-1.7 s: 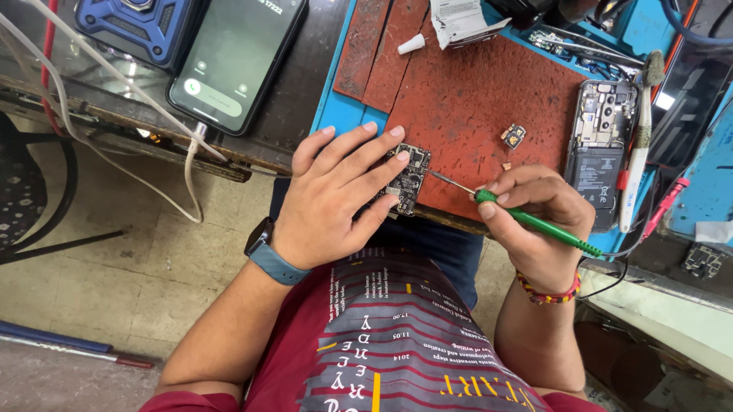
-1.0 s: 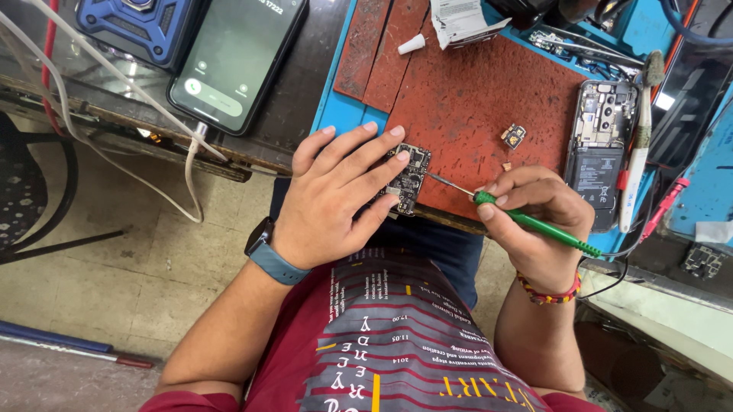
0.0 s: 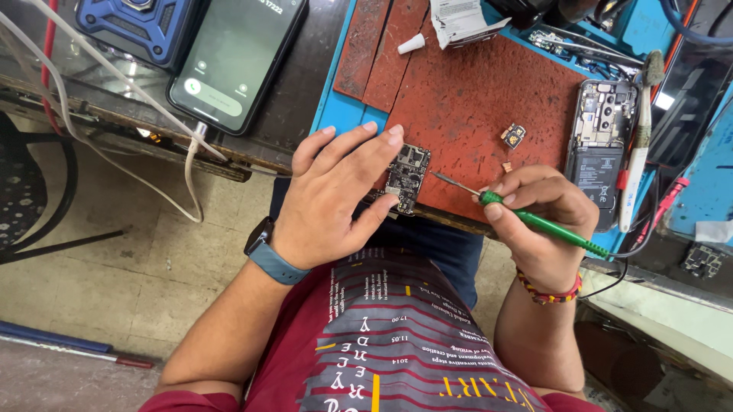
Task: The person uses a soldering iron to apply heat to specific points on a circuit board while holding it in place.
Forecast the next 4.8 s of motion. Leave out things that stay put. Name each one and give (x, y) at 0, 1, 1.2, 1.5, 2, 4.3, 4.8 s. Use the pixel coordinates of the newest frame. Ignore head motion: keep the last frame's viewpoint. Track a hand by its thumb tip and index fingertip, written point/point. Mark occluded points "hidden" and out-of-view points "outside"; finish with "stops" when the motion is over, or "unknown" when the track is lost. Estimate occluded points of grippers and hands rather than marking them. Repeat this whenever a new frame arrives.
left hand: (391, 195)/(396, 142) (401, 215)/(400, 152) stops

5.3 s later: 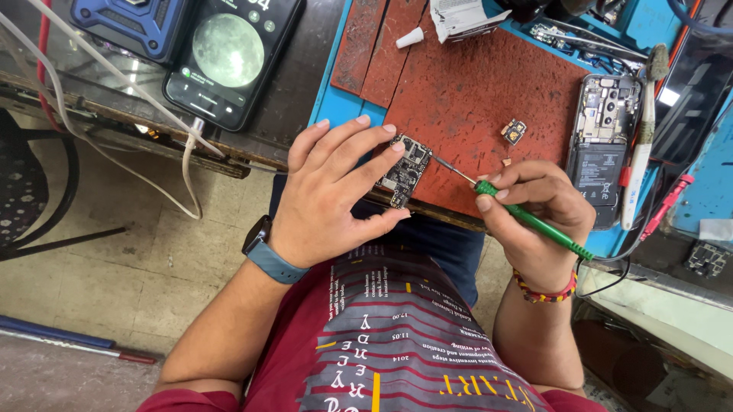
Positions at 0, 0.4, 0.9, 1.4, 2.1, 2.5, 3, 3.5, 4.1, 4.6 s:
green soldering iron: (513, 209) (524, 214) (526, 214) (547, 224) (551, 221) (535, 239) (527, 239) stops
black phone circuit board: (404, 172) (404, 172) (404, 175) (433, 186) (432, 185) (428, 177) (426, 179) (425, 181) (425, 182) (419, 184)
right hand: (484, 197)/(506, 198) (494, 201)/(514, 201) (496, 202)/(518, 202) (515, 203)/(535, 212) (534, 206)/(556, 206) (504, 224)/(526, 225) (496, 223)/(519, 228) stops

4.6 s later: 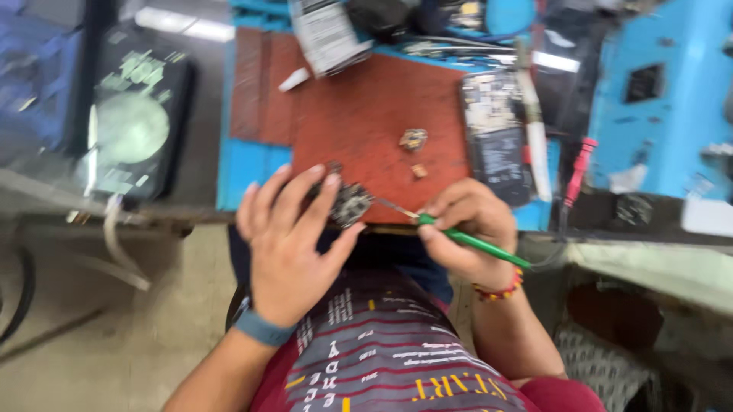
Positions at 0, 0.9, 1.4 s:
green soldering iron: (452, 233) (483, 226) (483, 226)
black phone circuit board: (347, 203) (377, 196) (377, 191)
left hand: (358, 230)/(338, 182) (382, 227)/(367, 173) (383, 220)/(370, 170)
right hand: (428, 226)/(442, 224) (456, 222)/(471, 221) (454, 219)/(470, 220)

